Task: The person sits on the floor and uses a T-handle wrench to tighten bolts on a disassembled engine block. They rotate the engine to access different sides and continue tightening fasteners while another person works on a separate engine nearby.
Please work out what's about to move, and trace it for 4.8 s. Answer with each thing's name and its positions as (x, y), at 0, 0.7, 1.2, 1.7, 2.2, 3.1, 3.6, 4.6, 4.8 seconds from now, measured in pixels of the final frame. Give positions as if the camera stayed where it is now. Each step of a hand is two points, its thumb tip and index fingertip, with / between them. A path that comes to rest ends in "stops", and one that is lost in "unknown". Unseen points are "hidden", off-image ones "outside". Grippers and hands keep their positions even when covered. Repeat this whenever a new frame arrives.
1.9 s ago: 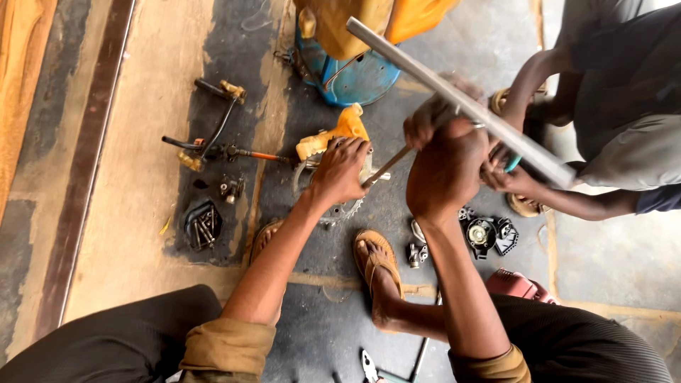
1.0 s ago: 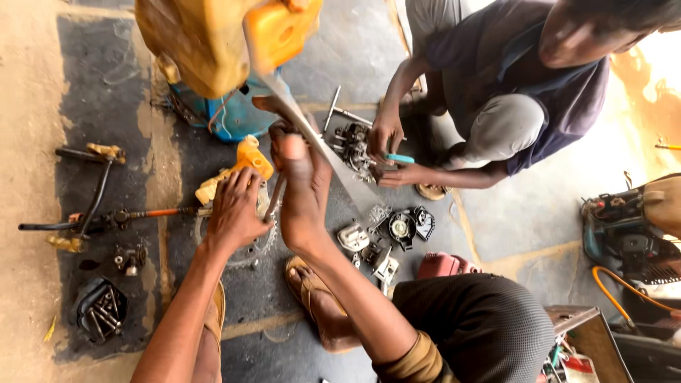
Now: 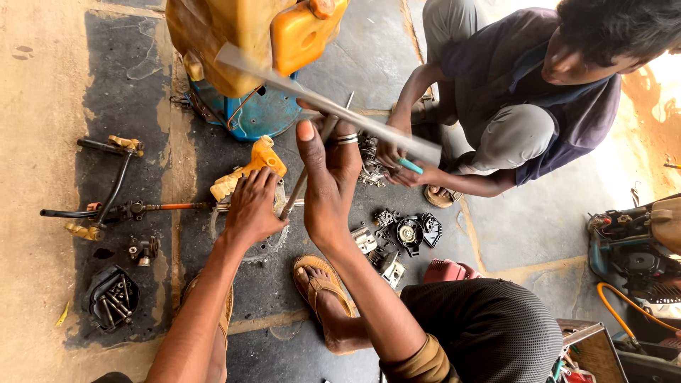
large steel T-handle wrench: (328, 115) (315, 118) (353, 148) (377, 120) (373, 112) (373, 104) (379, 98) (296, 138) (294, 136)
engine block with yellow plastic tank: (250, 200) (255, 202) (261, 202) (259, 198) (260, 196) (259, 196) (258, 195) (267, 205) (266, 205)
left hand: (284, 223)/(273, 172) (293, 220)/(283, 175) (298, 220)/(291, 172) (295, 216)/(290, 172) (311, 220)/(288, 174) (308, 222)/(290, 173) (310, 222)/(290, 173) (310, 209)/(280, 169) (307, 209)/(280, 169)
right hand: (307, 127)/(306, 101) (333, 116)/(308, 121) (363, 102)/(338, 93) (405, 101)/(359, 136) (403, 87)/(360, 118) (398, 84)/(364, 92) (404, 85)/(368, 102) (286, 56)/(287, 51) (294, 51)/(292, 44)

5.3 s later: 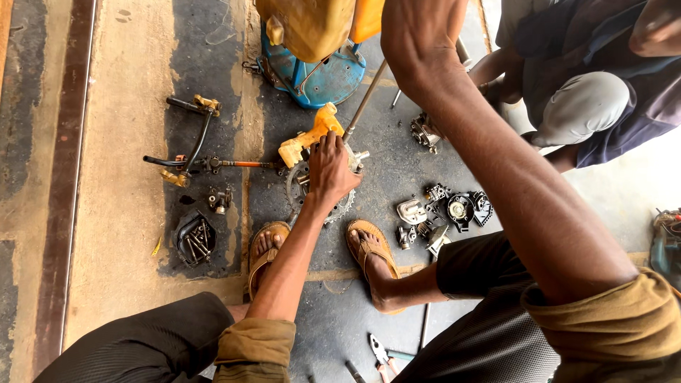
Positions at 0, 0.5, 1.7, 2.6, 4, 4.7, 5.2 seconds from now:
large steel T-handle wrench: (372, 87) (388, 63) (398, 47) (403, 38) (411, 36) (430, 46) (477, 41)
left hand: (354, 174)/(335, 134) (352, 187)/(337, 140) (346, 189)/(330, 139) (352, 190)/(337, 139) (356, 186)/(339, 136) (364, 167)/(346, 140) (353, 151)/(353, 147)
right hand: (389, 20)/(380, 10) (387, 34)/(397, 21) (421, 31)/(396, 35) (421, 36)/(392, 47) (411, 20)/outside (451, 35)/(436, 25) (507, 10)/(469, 9)

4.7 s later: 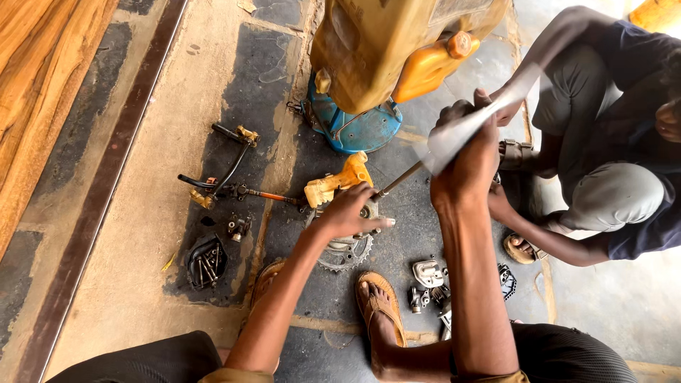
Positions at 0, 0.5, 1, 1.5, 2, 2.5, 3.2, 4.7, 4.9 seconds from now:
large steel T-handle wrench: (468, 128) (518, 138) (551, 148) (529, 166) (458, 168) (449, 164) (405, 152) (401, 158) (399, 160)
engine block with yellow plastic tank: (343, 213) (344, 223) (340, 220) (340, 221) (342, 221) (347, 218) (328, 227) (342, 249) (338, 252)
left hand: (387, 227)/(373, 196) (378, 210)/(378, 205) (380, 227)/(371, 223) (356, 204)/(350, 209) (330, 205)/(326, 209) (342, 221)/(331, 211) (350, 239)/(325, 211) (365, 238)/(358, 193) (359, 237)/(353, 202)
right hand: (490, 120)/(477, 111) (551, 115)/(512, 108) (585, 132)/(544, 121) (560, 137)/(516, 185) (468, 140)/(452, 189) (454, 127)/(443, 159) (394, 150)/(402, 114) (394, 146)/(401, 140) (392, 150)/(400, 141)

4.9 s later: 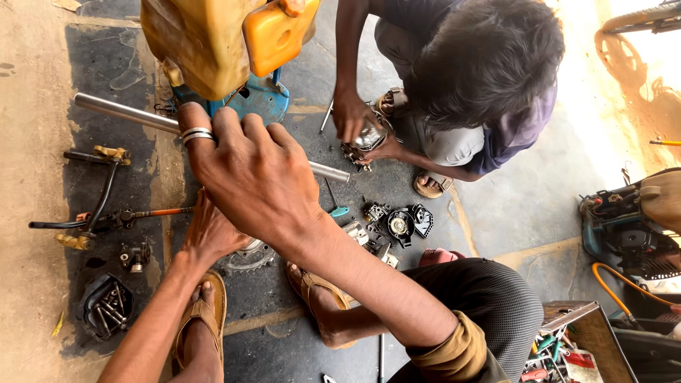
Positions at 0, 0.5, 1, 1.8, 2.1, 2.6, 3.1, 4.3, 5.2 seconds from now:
large steel T-handle wrench: (217, 138) (218, 151) (214, 155) (219, 163) (223, 166) (227, 177) (208, 173) (235, 163) (186, 171)
engine block with yellow plastic tank: (249, 245) (247, 250) (248, 247) (276, 215) (274, 220) (284, 212) (266, 203) (256, 224) (253, 202)
left hand: (266, 222)/(247, 188) (271, 222)/(249, 174) (266, 212)/(236, 168) (245, 192)/(249, 173) (190, 206)/(194, 193) (164, 201)/(169, 190) (248, 244)/(226, 206) (262, 239)/(255, 207) (258, 245)/(236, 201)
right hand: (205, 129)/(205, 116) (208, 143)/(199, 124) (188, 140)/(194, 136) (186, 180)/(181, 155) (195, 197)/(188, 164) (203, 199)/(196, 180) (188, 207)/(168, 186) (226, 91)/(214, 145) (151, 184)/(133, 159)

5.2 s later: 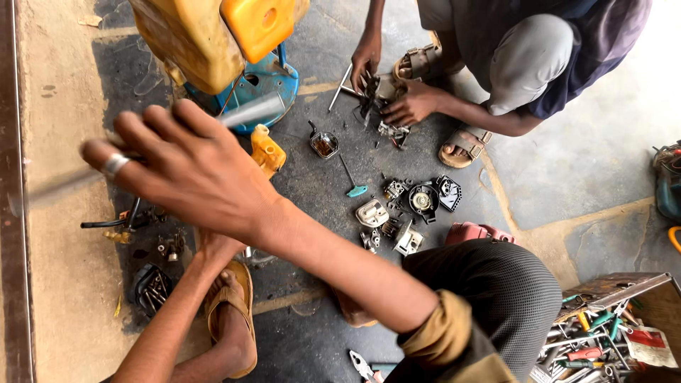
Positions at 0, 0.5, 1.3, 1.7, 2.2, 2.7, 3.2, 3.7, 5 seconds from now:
large steel T-handle wrench: (158, 151) (191, 187) (196, 162) (183, 172) (215, 179) (171, 176) (221, 177) (205, 165) (203, 132)
engine block with yellow plastic tank: (263, 181) (262, 187) (256, 198) (258, 193) (256, 210) (251, 204) (255, 200) (251, 199) (244, 193)
left hand: (271, 222)/(247, 181) (275, 210)/(256, 179) (263, 210)/(242, 175) (263, 196)/(245, 179) (280, 215)/(236, 172) (275, 202)/(248, 175) (273, 207)/(247, 176) (283, 208)/(240, 174) (273, 215)/(267, 202)
right hand: (124, 166)/(99, 142) (165, 159)/(169, 193) (214, 152)/(207, 172) (171, 171)/(170, 156) (211, 166)/(195, 175) (159, 186)/(157, 145) (213, 136)/(220, 188) (176, 169)/(177, 143) (223, 103)/(181, 130)

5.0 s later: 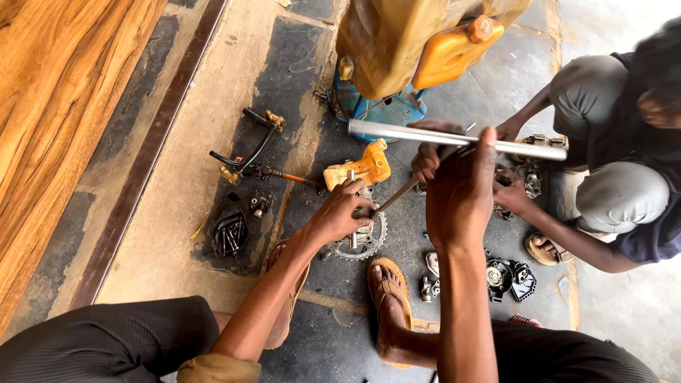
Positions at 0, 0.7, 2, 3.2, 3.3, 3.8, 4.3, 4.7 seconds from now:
large steel T-handle wrench: (449, 146) (469, 158) (404, 146) (454, 177) (453, 179) (453, 194) (455, 199) (384, 250)
left hand: (372, 230)/(371, 216) (337, 177)/(341, 181) (384, 179)/(375, 180) (373, 246)/(357, 207) (374, 257)/(355, 205) (363, 251)/(353, 203) (365, 250)/(354, 213) (372, 245)/(369, 213)
right hand: (492, 134)/(423, 137) (499, 137)/(461, 154) (414, 114)/(411, 105) (444, 158)/(437, 114) (443, 161)/(439, 121) (451, 171)/(457, 157) (450, 182)/(457, 180) (336, 239)/(355, 239)

